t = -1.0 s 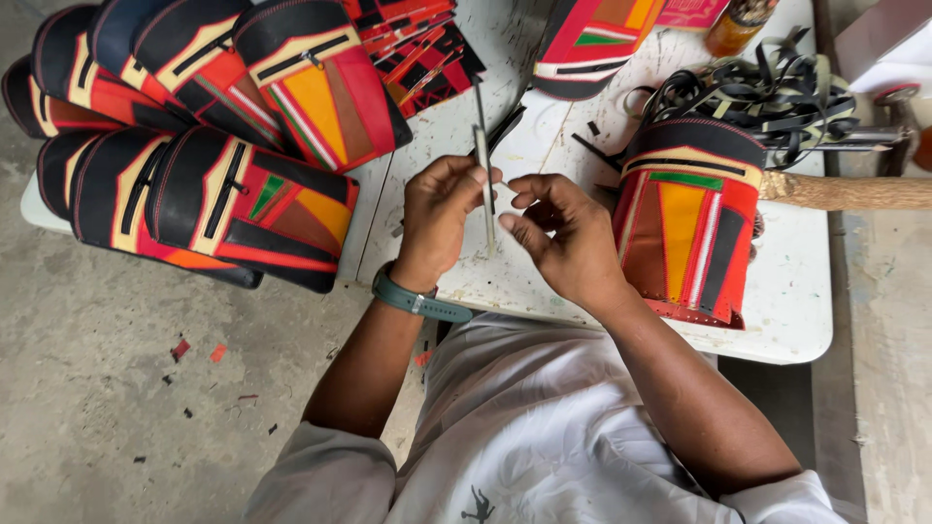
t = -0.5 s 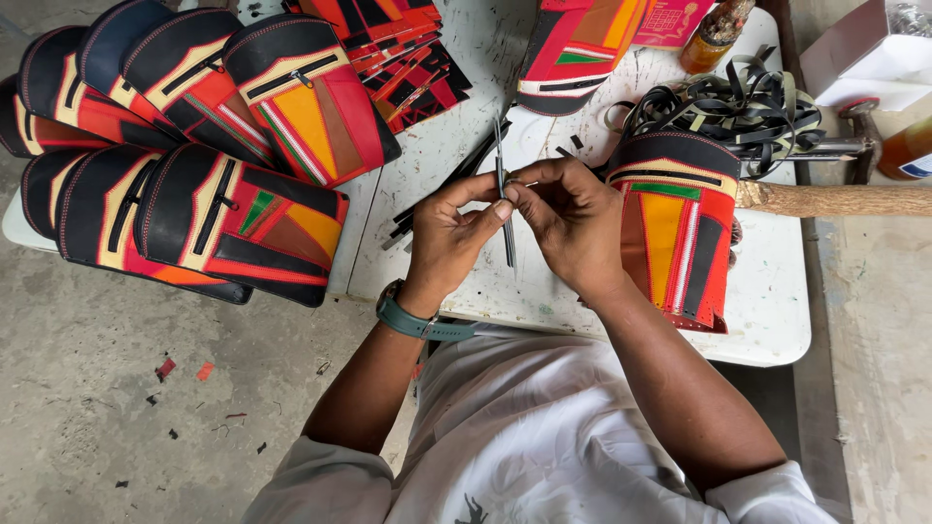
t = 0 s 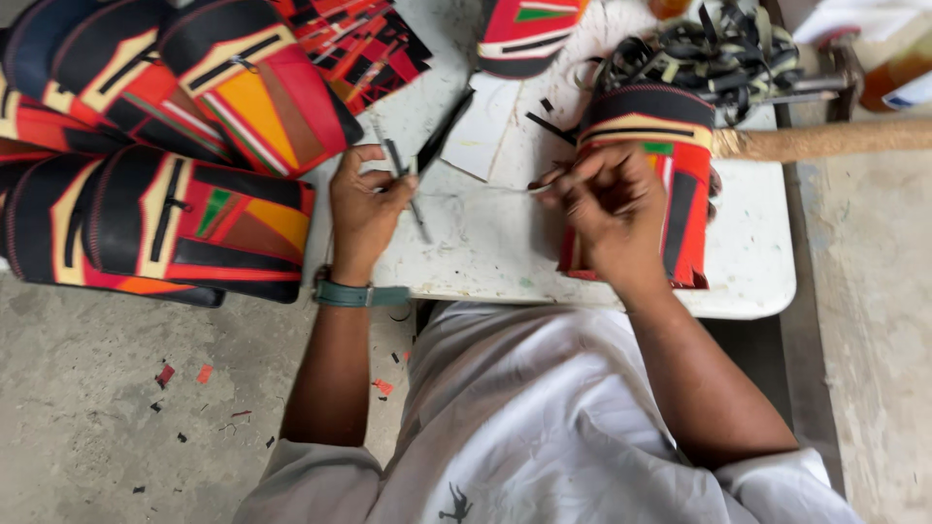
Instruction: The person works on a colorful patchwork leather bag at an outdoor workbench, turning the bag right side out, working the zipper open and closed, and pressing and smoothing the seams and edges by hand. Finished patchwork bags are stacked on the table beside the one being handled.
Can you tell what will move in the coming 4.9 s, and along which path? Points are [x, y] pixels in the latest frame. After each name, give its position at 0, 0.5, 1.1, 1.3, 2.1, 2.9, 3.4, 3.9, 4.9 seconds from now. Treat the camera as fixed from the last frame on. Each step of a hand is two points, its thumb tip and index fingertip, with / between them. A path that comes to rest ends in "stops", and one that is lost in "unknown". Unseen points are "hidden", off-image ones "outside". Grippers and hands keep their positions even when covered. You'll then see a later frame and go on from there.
red and black patchwork bag with braided handle: [652, 186] [652, 186] [652, 186] [642, 144] [643, 211] [641, 213] [639, 214] [640, 216] [632, 219]
thin pale strip: [513, 188] [788, 251] [783, 285] [821, 305] [719, 305] [711, 253] [695, 252] [721, 273] [680, 279]
thin black strip: [406, 189] [385, 230] stops
left hand: [407, 180]/[386, 160] [396, 209]/[366, 176] [688, 289]/[722, 277] [723, 215]/[713, 216] [652, 299]/[697, 250] [705, 277]/[693, 268] [689, 269]/[680, 267] [668, 289]/[685, 254] [641, 311]/[676, 262]
right hand: [571, 177]/[586, 173] [834, 213]/[852, 205] [827, 252]/[834, 233] [858, 264]/[870, 245] [726, 264]/[727, 259] [726, 251]/[744, 240] [767, 250]/[759, 233] [728, 269]/[725, 265] [684, 282]/[681, 275]

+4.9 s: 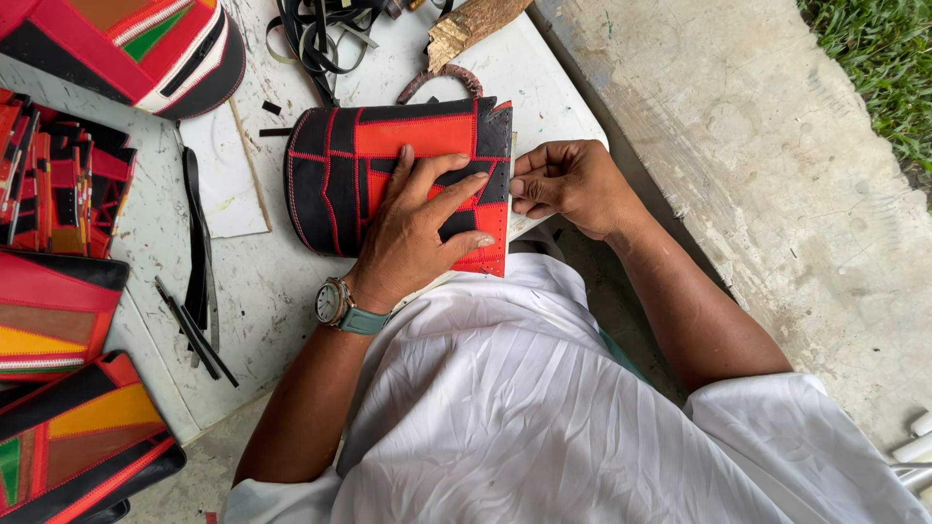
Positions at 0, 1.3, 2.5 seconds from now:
left hand: [487, 246]/[484, 180] [493, 265]/[488, 183] [492, 265]/[488, 188]

